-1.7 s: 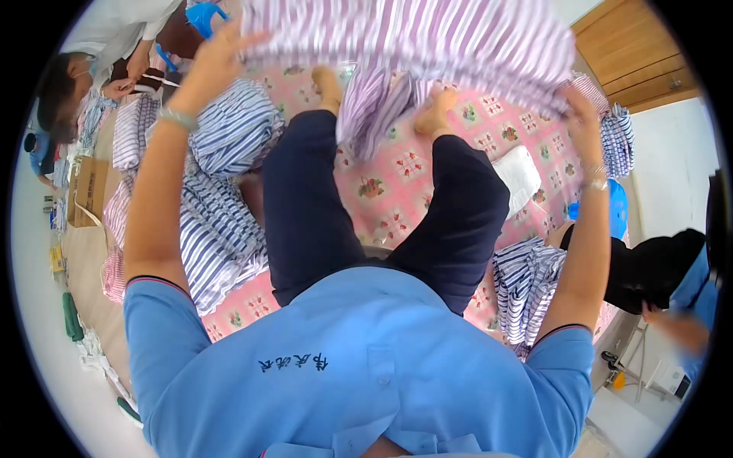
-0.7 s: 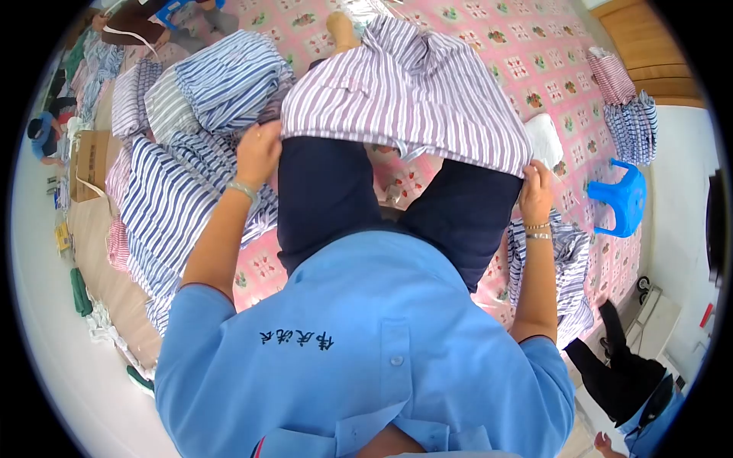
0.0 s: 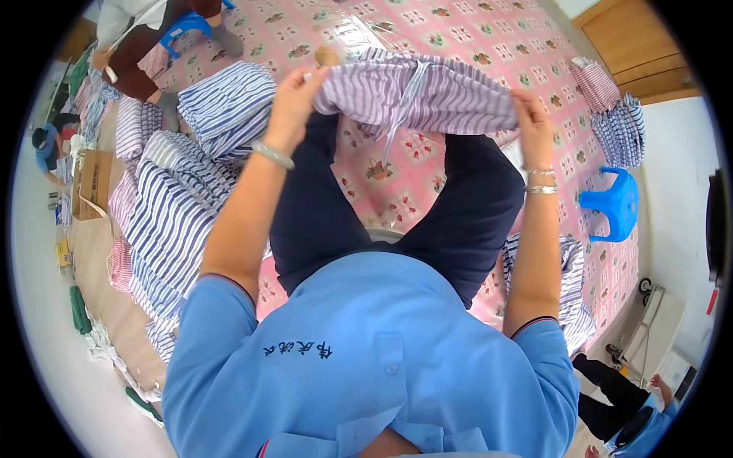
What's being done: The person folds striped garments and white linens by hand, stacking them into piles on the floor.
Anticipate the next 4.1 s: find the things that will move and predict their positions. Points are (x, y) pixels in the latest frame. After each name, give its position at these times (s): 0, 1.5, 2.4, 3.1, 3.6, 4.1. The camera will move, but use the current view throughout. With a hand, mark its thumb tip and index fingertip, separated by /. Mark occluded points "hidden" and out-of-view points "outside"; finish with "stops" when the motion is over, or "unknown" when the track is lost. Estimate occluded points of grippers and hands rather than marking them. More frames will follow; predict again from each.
purple and white striped trousers: (415, 96) (453, 174) (436, 209) (508, 161) (505, 113) (540, 154)
left hand: (323, 77)/(326, 78) (384, 210)/(369, 205) (423, 190)/(415, 191) (362, 121)/(391, 123) outside outside
right hand: (513, 105)/(508, 99) (561, 218)/(563, 209) (524, 253)/(528, 226) (660, 226)/(664, 211) (700, 156)/(700, 141) unknown

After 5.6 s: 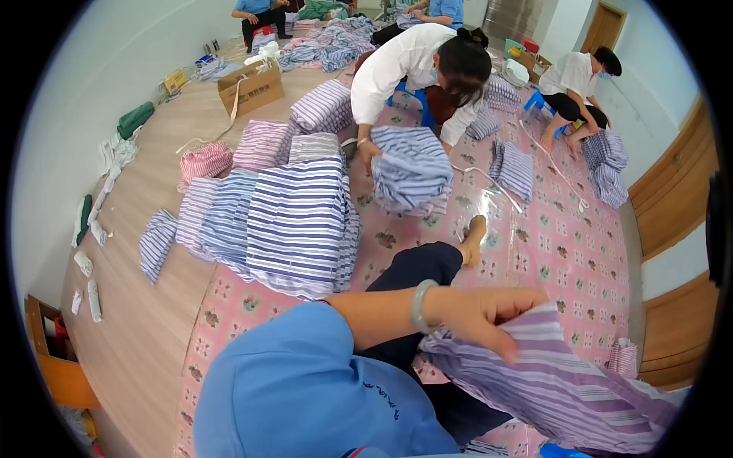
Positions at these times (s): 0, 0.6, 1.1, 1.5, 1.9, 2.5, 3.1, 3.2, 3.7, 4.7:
purple and white striped trousers: (550, 384) (469, 345) (495, 316) (533, 317) (524, 311) (570, 303) (462, 346) (460, 347) (558, 319) (460, 343)
left hand: (515, 339)/(540, 332) (488, 307)/(493, 316) (500, 264)/(508, 275) (544, 248)/(549, 252) (544, 234)/(546, 239) (552, 224)/(554, 223) (460, 279)/(451, 286) (481, 278)/(471, 284) (543, 221)/(550, 225) (491, 297)/(495, 283)
right hand: (651, 345)/(670, 331) (567, 326)/(553, 335) (560, 344)/(558, 335) (603, 323)/(597, 318) (589, 319)/(582, 318) (631, 340)/(630, 328) (526, 365)/(507, 360) (523, 341)/(509, 340) (611, 353)/(608, 339) (497, 312)/(512, 303)

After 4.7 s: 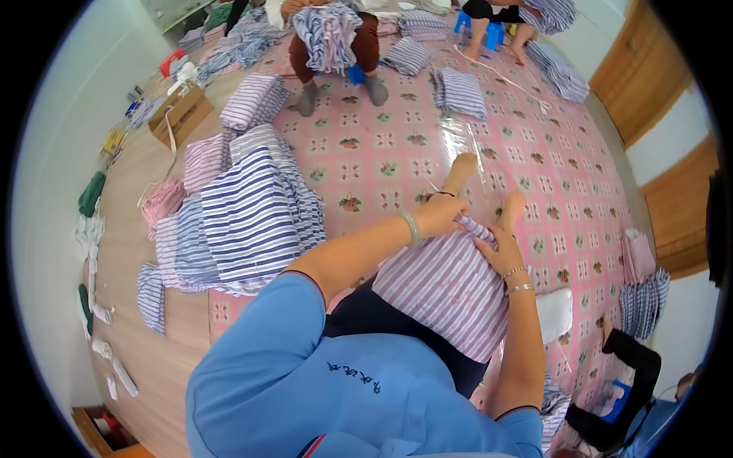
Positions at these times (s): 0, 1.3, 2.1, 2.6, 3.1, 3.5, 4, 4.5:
purple and white striped trousers: (447, 286) (355, 211) (183, 227) (196, 235) stops
left hand: (464, 229)/(463, 213) (291, 198)/(309, 174) (134, 231)/(143, 231) (210, 244)/(201, 231) (336, 260)/(336, 249) (407, 320)/(407, 308) (426, 321)/(437, 293) (429, 310)/(437, 289)
right hand: (477, 242)/(491, 228) (555, 296)/(540, 290) (501, 277)/(493, 276) (505, 287)/(502, 288) (509, 301)/(524, 291) (513, 301)/(528, 295) (521, 289)/(531, 291) (510, 289)/(523, 289)

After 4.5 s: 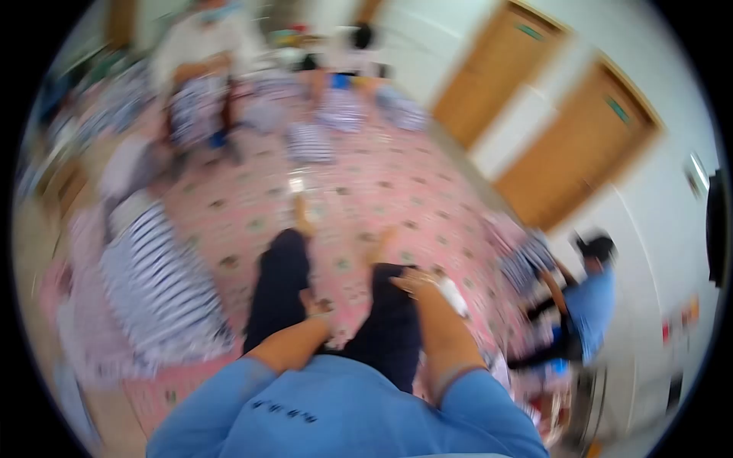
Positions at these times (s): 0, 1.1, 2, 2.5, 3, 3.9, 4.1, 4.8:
left hand: (334, 326)/(332, 307) (336, 329)/(335, 313) (349, 345)/(349, 329) (334, 351)/(331, 337) (315, 351)/(312, 337) (320, 235)/(321, 227) (326, 234)/(325, 233) (311, 208)/(309, 213)
right hand: (394, 281)/(405, 278) (406, 283)/(422, 270) (416, 286)/(431, 276) (426, 291)/(435, 279) (426, 290)/(438, 287) (428, 274)/(429, 271) (420, 252)/(415, 253) (400, 251)/(397, 257)

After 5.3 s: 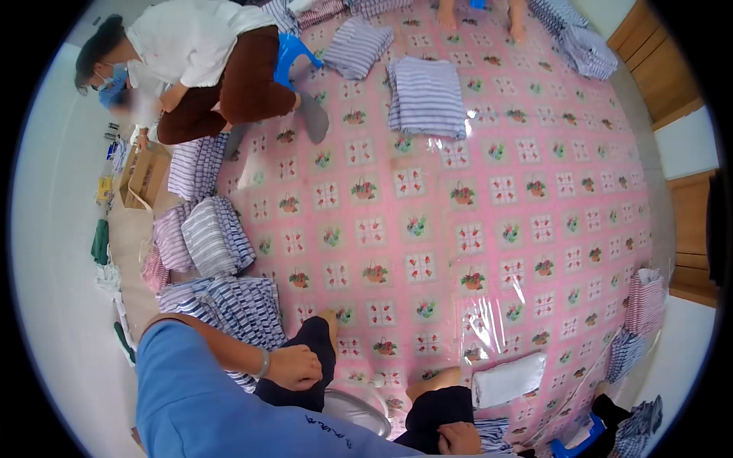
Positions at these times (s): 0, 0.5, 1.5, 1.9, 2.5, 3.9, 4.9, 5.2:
left hand: (314, 382)/(317, 380) (280, 449)/(281, 442) unknown
right hand: (441, 438)/(442, 431) outside unknown

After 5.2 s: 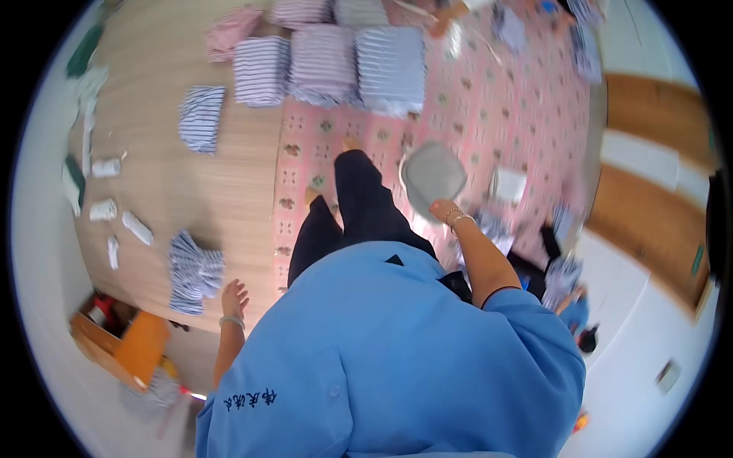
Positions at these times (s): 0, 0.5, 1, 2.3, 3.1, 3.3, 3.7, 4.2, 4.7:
grey stool with white frame: (433, 179) (433, 179) (436, 172) (254, 150) (158, 66) (147, 57) (144, 29) outside hidden
left hand: (239, 281)/(242, 280) (322, 212)/(325, 213) (287, 229)/(287, 231) (118, 219)/(124, 218) (83, 171)/(86, 167) (58, 115)/(61, 116) (82, 50)/(85, 53) unknown
right hand: (428, 208)/(432, 207) (423, 229)/(433, 214) (422, 206)/(423, 202) (280, 158)/(285, 163) (171, 59)/(182, 58) (157, 64)/(163, 65) (147, 49)/(151, 50) outside unknown

